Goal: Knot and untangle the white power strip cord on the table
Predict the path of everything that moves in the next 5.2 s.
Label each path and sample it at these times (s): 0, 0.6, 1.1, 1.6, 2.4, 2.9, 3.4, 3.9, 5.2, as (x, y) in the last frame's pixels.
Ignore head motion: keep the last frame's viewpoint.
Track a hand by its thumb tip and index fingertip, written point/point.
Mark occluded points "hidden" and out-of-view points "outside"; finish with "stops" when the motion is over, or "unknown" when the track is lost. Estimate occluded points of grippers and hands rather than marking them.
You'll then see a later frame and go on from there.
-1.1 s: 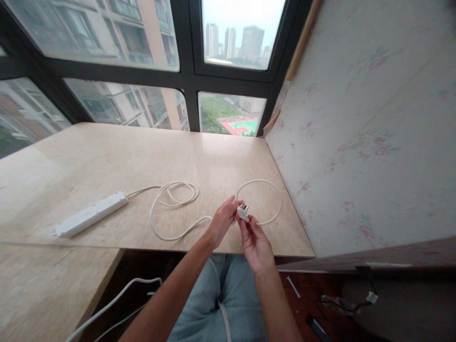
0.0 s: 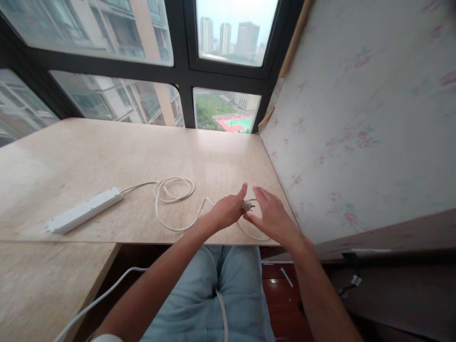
white power strip cord with plug: (206, 199) (225, 214) (217, 193) (222, 211) (227, 199) (232, 206) (226, 210) (218, 194) (216, 203)
left hand: (242, 210)/(246, 184) (231, 219)/(232, 183) (217, 197)/(219, 201) (219, 217)/(212, 229) (227, 199)/(226, 207) (233, 210)/(232, 210) (227, 206)/(231, 214) (217, 189)/(221, 202) (224, 212)/(221, 211)
right hand: (248, 214)/(249, 194) (246, 217)/(251, 220) (251, 187)/(252, 193) (247, 196)/(246, 203) (246, 201)/(237, 203) (249, 194)/(243, 198) (262, 192)/(256, 193) (250, 205)/(251, 204) (240, 194)/(242, 201)

